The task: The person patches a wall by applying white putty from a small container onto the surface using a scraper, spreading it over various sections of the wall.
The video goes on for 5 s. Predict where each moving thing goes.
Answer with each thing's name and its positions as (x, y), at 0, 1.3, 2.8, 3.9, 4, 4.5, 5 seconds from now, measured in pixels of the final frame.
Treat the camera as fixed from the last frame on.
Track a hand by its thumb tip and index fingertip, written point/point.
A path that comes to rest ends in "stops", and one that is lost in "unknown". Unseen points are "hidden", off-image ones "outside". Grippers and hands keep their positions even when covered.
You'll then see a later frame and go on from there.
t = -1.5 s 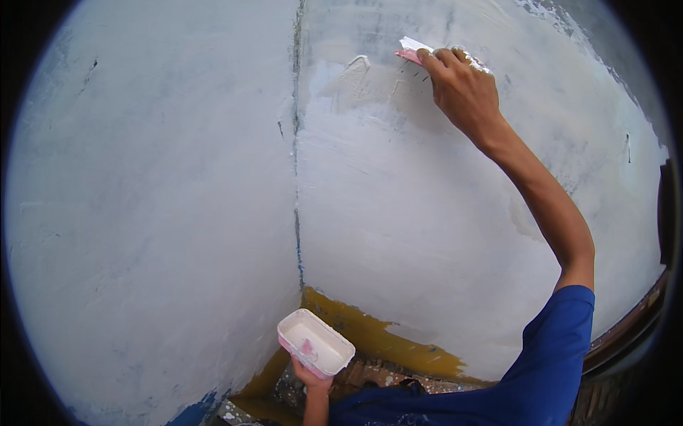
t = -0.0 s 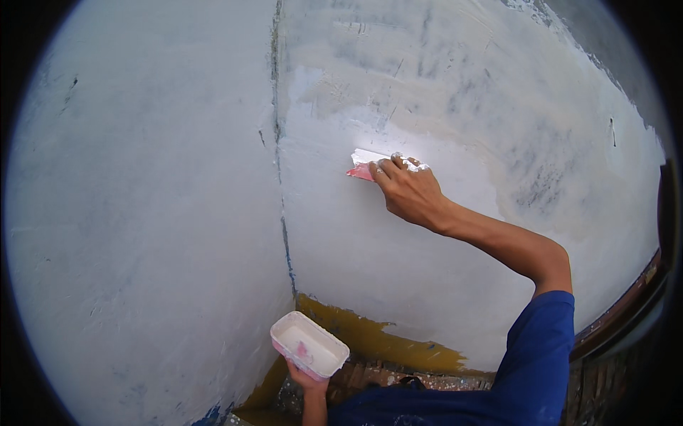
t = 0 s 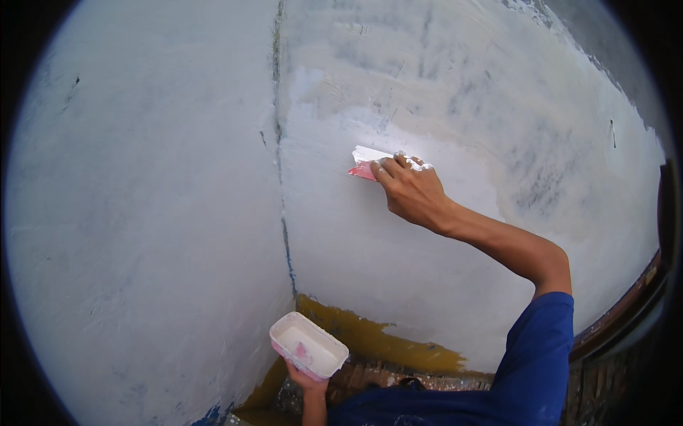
pink putty scraper: (383, 165) (408, 83) (402, 134) (424, 150) (451, 90) (499, 23) (417, 170)
small pink rectangular putty container: (308, 345) (306, 349) hidden (327, 338) (328, 338) (332, 338) (343, 333)
right hand: (399, 181)/(380, 159) (408, 113)/(388, 91) (421, 147)/(402, 128) (442, 157)/(423, 140) (463, 112)/(447, 90) (507, 52)/(495, 28) (436, 180)/(414, 166)

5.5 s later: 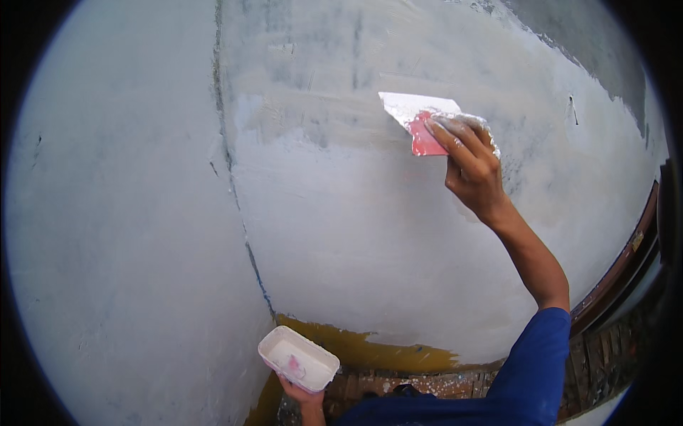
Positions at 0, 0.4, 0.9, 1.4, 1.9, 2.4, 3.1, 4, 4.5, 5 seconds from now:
pink putty scraper: (428, 120) (413, 140) (416, 14) (381, 46) outside (377, 11) (372, 75) (371, 97) (363, 44) (352, 153)
right hand: (453, 138)/(431, 116) (431, 165)/(409, 147) (428, 43)/(410, 23) (393, 83)/(372, 60) (422, 14)/outside (402, 37)/(383, 20) (376, 114)/(356, 91) (381, 127)/(356, 106) (381, 73)/(361, 56) (381, 166)/(357, 151)

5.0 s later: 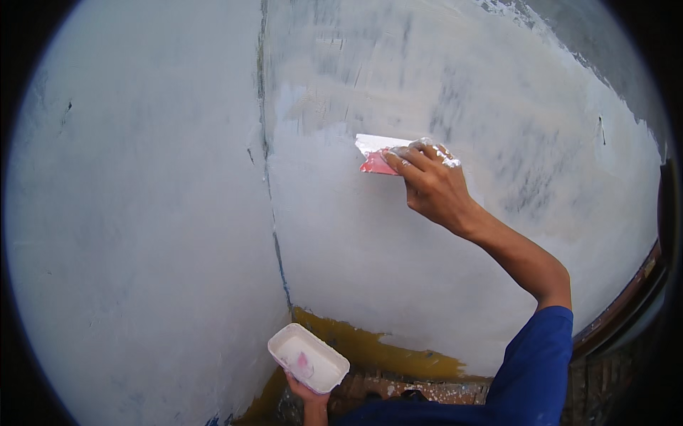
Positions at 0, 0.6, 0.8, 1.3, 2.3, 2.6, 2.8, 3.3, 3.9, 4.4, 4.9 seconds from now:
pink putty scraper: (388, 153) (420, 160) (419, 78) (443, 10) (390, 76) (395, 12) (368, 101) (343, 34) (327, 139) (308, 133) (339, 169)
small pink rectangular putty container: (313, 355) (315, 355) (315, 351) (312, 352) (314, 355) (318, 355) (309, 362) (299, 370) (285, 380) (289, 375) (291, 376)
right hand: (416, 168)/(394, 151) (443, 163)/(422, 147) (439, 104)/(418, 85) (459, 30)/(439, 10) (416, 87)/(399, 80) (413, 40)/(393, 22) (382, 120)/(363, 103) (353, 58)/(338, 47) (327, 163)/(319, 151) (306, 149)/(304, 142) (345, 190)/(330, 176)

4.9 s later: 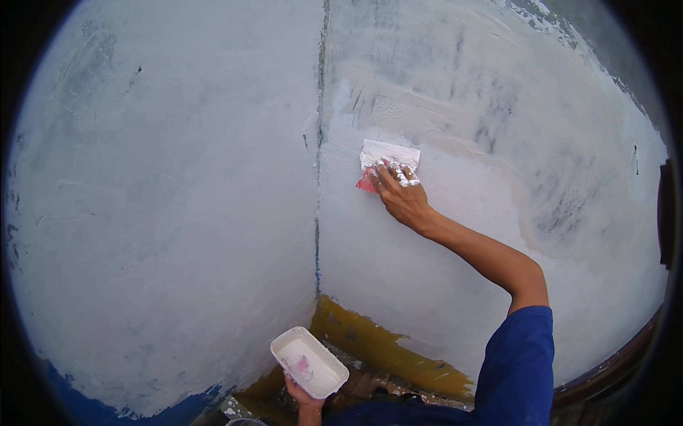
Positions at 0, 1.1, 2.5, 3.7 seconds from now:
pink putty scraper: (386, 166) (374, 157) (374, 119) (391, 165)
right hand: (390, 187)/(377, 172) (379, 164)/(360, 150) (371, 146)/(360, 131) (396, 184)/(378, 164)

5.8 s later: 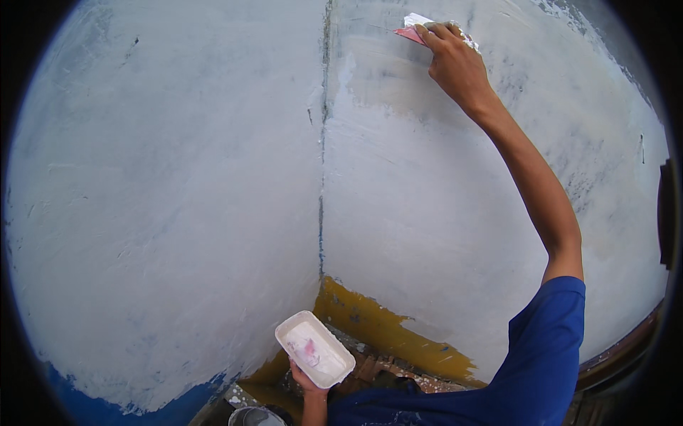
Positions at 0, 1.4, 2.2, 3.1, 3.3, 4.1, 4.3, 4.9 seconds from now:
pink putty scraper: (427, 31) (377, 154) (342, 224) (401, 292) (423, 279) (477, 299) (477, 297) (462, 304)
small pink rectangular putty container: (315, 349) (313, 349) (316, 351) (375, 314) (384, 307) (442, 309) (444, 306) (449, 314)
left hand: (290, 354)/(307, 334) (288, 355)/(303, 335) (290, 354)/(307, 336) (346, 313)/(367, 304) (353, 309)/(367, 295) (422, 306)/(440, 298) (424, 301)/(442, 292) (424, 307)/(444, 303)
right hand: (439, 59)/(417, 33) (379, 168)/(367, 151) (355, 247)/(341, 226) (406, 303)/(404, 291) (425, 290)/(429, 280) (478, 311)/(481, 304) (481, 309)/(484, 300) (464, 317)/(465, 312)

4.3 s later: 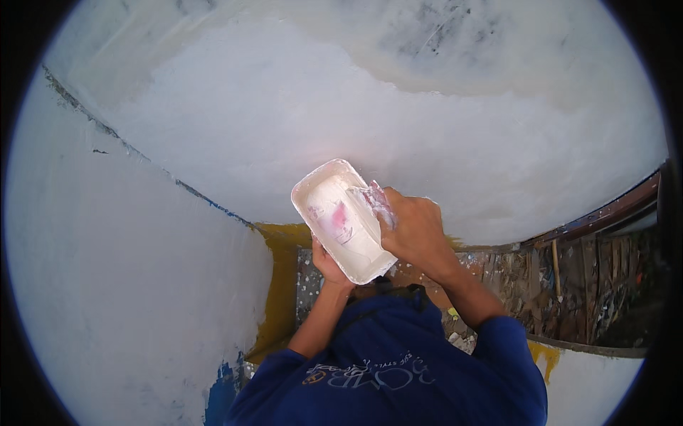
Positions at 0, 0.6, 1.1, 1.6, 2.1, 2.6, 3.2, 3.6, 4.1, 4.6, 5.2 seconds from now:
pink putty scraper: (369, 203) (357, 218) (387, 242) (492, 95) outside (538, 48) (475, 11) (445, 47) (454, 53) (459, 43) (498, 24)
small pink rectangular putty container: (343, 222) (360, 224) (371, 244) (352, 254) (320, 263) (321, 266) (337, 250) (341, 250) (346, 250) (343, 251) (339, 253)
left hand: (311, 231)/(336, 204) (324, 230)/(349, 211) (343, 241)/(366, 229) (323, 249)/(349, 237) (294, 262)/(319, 248) (295, 265)/(320, 251) (310, 249)/(338, 238) unknown
right hand: (382, 219)/(384, 203) (365, 233)/(366, 224) (385, 231)/(385, 234) (520, 117)/(512, 102) (387, 12)/outside (539, 64)/(542, 46) (462, 57)/(456, 10) (455, 94)/(443, 39) (463, 101)/(449, 46) (469, 93)/(459, 38) (480, 78)/(487, 21)

